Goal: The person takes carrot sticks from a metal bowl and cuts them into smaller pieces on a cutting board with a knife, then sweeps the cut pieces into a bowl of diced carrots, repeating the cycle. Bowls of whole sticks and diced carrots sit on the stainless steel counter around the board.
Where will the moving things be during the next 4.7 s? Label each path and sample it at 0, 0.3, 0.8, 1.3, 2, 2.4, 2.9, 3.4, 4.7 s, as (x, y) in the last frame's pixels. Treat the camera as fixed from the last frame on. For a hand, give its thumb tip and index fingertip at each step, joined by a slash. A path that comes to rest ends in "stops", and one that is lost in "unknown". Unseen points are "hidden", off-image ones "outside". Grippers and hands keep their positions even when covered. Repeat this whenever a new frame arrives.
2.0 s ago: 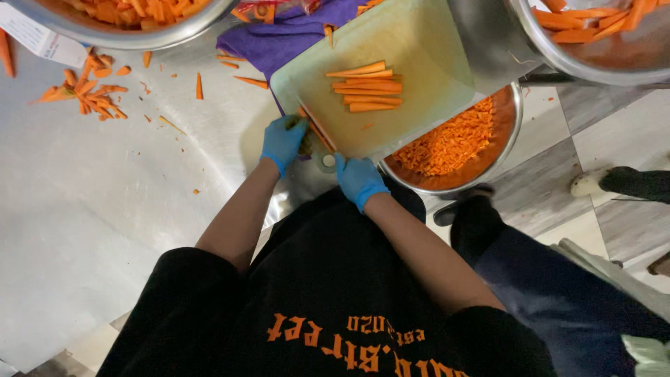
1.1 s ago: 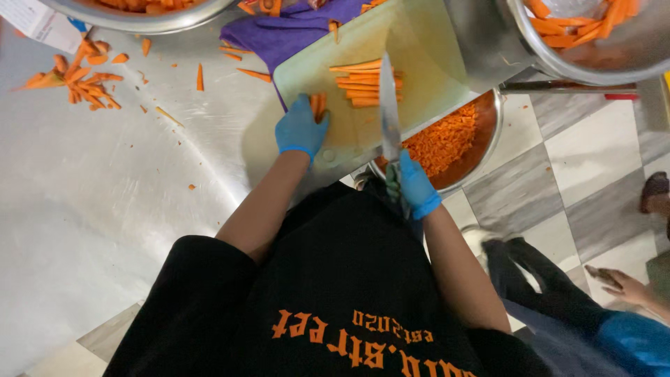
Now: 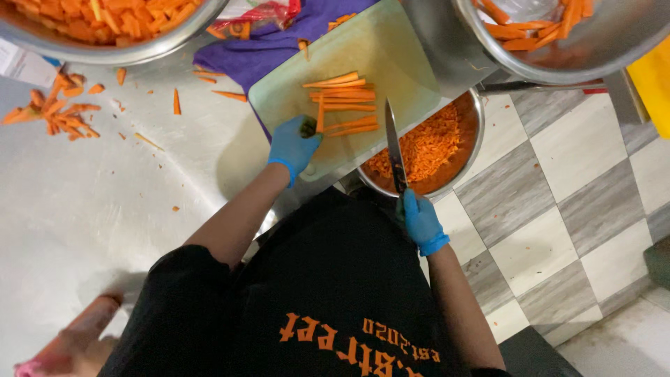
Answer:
kitchen knife: (396, 162) (337, 155) (322, 144) (314, 124) (406, 147) (386, 128) (390, 105) hidden (371, 115)
bunch of carrot sticks: (345, 96) (345, 96) (345, 96) (345, 96) (350, 96) (361, 104) (359, 93) (342, 103) (342, 103)
single carrot stick: (320, 113) (306, 132) (300, 130) (301, 126) hidden hidden hidden hidden hidden
left hand: (321, 136)/(315, 127) (315, 145)/(309, 145) (313, 144)/(306, 136) (317, 142)/(311, 138) (357, 133)/(352, 113) (362, 131)/(348, 74) (361, 119)/(354, 91) (308, 127)/(291, 103) (363, 133)/(345, 91)
right hand: (406, 192)/(401, 211) (355, 176)/(356, 185) (340, 161)/(347, 170) (328, 136)/(338, 156) (415, 167)/(408, 189) (389, 133)/(386, 145) (389, 132)/(394, 126) unknown

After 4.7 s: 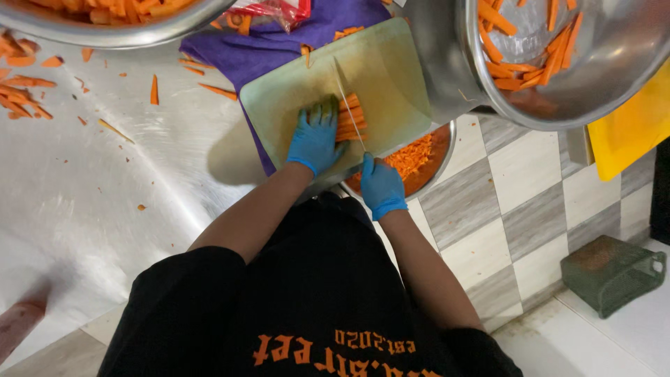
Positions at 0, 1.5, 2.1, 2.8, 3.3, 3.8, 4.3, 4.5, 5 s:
kitchen knife: (356, 128) (347, 128) (338, 126) (363, 163) (422, 240) (422, 277) (415, 282) (412, 283) (418, 266)
bunch of carrot sticks: (347, 118) (347, 118) (347, 118) (340, 121) (455, 171) hidden hidden hidden hidden
bunch of carrot sticks: hidden hidden hidden hidden hidden outside outside (467, 19) (464, 27)
left hand: (346, 143)/(333, 101) (319, 142)/(307, 109) (311, 134)/(305, 116) (317, 169)/(321, 96) (433, 187)/(460, 164) outside outside (462, 34)/(462, 3) (461, 56)/(492, 24)
right hand: (369, 155)/(371, 168) (357, 151)/(357, 163) (344, 145)/(347, 162) (374, 189)/(366, 211) (419, 259)/(398, 267) (420, 284)/(400, 286) (409, 297)/(391, 299) (405, 297)/(388, 299) (411, 279)/(393, 284)

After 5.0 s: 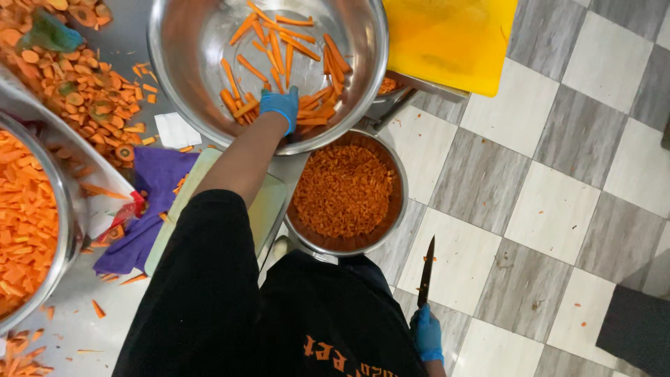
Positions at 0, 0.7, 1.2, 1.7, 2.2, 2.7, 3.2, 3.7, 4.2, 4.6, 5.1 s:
kitchen knife: (425, 283) (419, 250) (314, 226) (284, 222) (304, 220) (294, 235) (314, 247) (321, 241) (310, 240) (300, 222) (282, 215)
bunch of carrot sticks: (278, 103) (205, 205) (233, 220) (236, 222) (243, 215) (234, 219) (223, 228) (223, 228) (229, 227) stops
left hand: (290, 120)/(291, 86) (211, 219)/(196, 208) (238, 245)/(203, 218) (240, 256)/(232, 251) (238, 219)/(228, 213) (235, 220)/(223, 203) (170, 245)/(152, 234) (201, 192)/(199, 181) (232, 253)/(219, 241) (247, 246)/(236, 231) (258, 238)/(226, 209)
right hand: (427, 300)/(414, 315) (424, 270)/(410, 282) (326, 246)/(327, 261) (302, 240)/(309, 255) (319, 242)/(324, 256) (313, 255)/(319, 271) (329, 266)/(330, 281) (336, 264)/(337, 278) (327, 264)/(330, 278) (316, 244)/(321, 259) (296, 234)/(306, 238)

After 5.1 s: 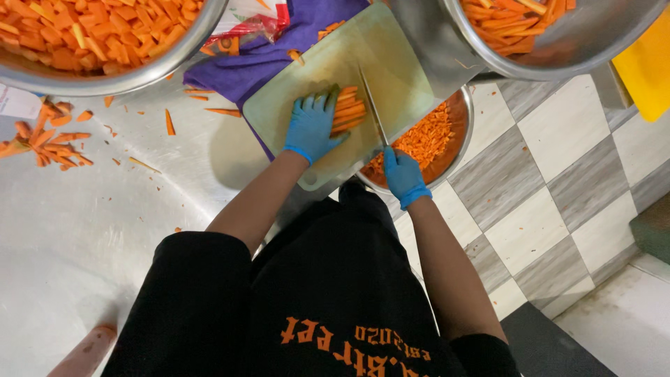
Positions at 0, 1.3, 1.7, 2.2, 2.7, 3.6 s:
kitchen knife: (378, 124) (356, 110) (342, 120) (339, 124) (333, 117) (313, 148)
left hand: (348, 134)/(335, 85) (343, 142)/(321, 100) (344, 139)/(326, 102) (312, 137)/(303, 114) (311, 133)/(303, 114) (303, 147)/(302, 143)
right hand: (386, 151)/(386, 159) (364, 134)/(366, 149) (349, 136)/(355, 152) (353, 146)/(356, 164) (345, 136)/(352, 152) (329, 172)/(337, 182)

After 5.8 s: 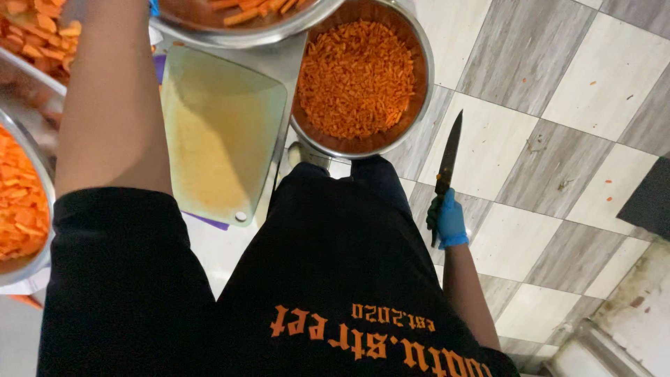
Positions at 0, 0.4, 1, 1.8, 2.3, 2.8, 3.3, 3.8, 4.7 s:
kitchen knife: (445, 175) (435, 162) (302, 96) (336, 104) (359, 122) (358, 131) (349, 134) (360, 142) (328, 128)
bunch of carrot sticks: hidden (119, 81) (221, 144) (225, 118) (215, 133) (232, 139) (223, 140) (249, 128) (245, 133)
right hand: (452, 187)/(436, 205) (445, 177)/(428, 196) (314, 111)/(330, 120) (358, 129)/(366, 149) (374, 144)/(380, 162) (374, 154)/(379, 170) (367, 159)/(370, 173) (374, 164)/(376, 177) (342, 153)/(352, 165)

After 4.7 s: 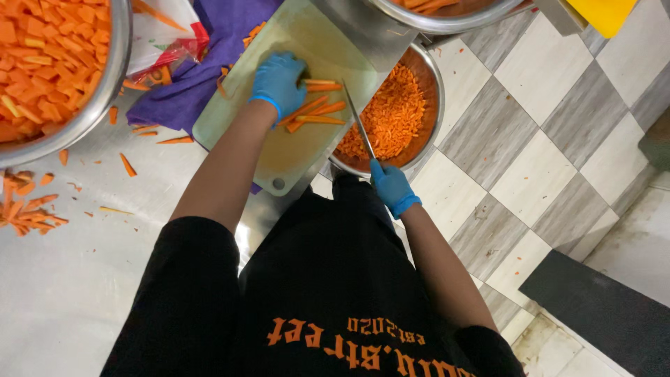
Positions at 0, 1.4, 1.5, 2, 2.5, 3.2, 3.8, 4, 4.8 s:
kitchen knife: (364, 136) (333, 115) (331, 111) (330, 105) (315, 112) (307, 129) (301, 125) (366, 139) (433, 211)
left hand: (308, 81)/(303, 68) (316, 135)/(301, 118) (315, 135)/(301, 118) (315, 140)/(299, 122) (311, 138)/(295, 124) (309, 151)/(290, 93) (306, 154)/(269, 87) (317, 141)/(295, 69) (412, 23)/outside
right hand: (372, 162)/(373, 177) (349, 136)/(353, 144) (347, 131)/(353, 148) (339, 118)/(347, 134) (327, 129)/(339, 144) (317, 148)/(331, 162) (315, 139)/(317, 158) (376, 157)/(372, 180) (435, 224)/(420, 241)

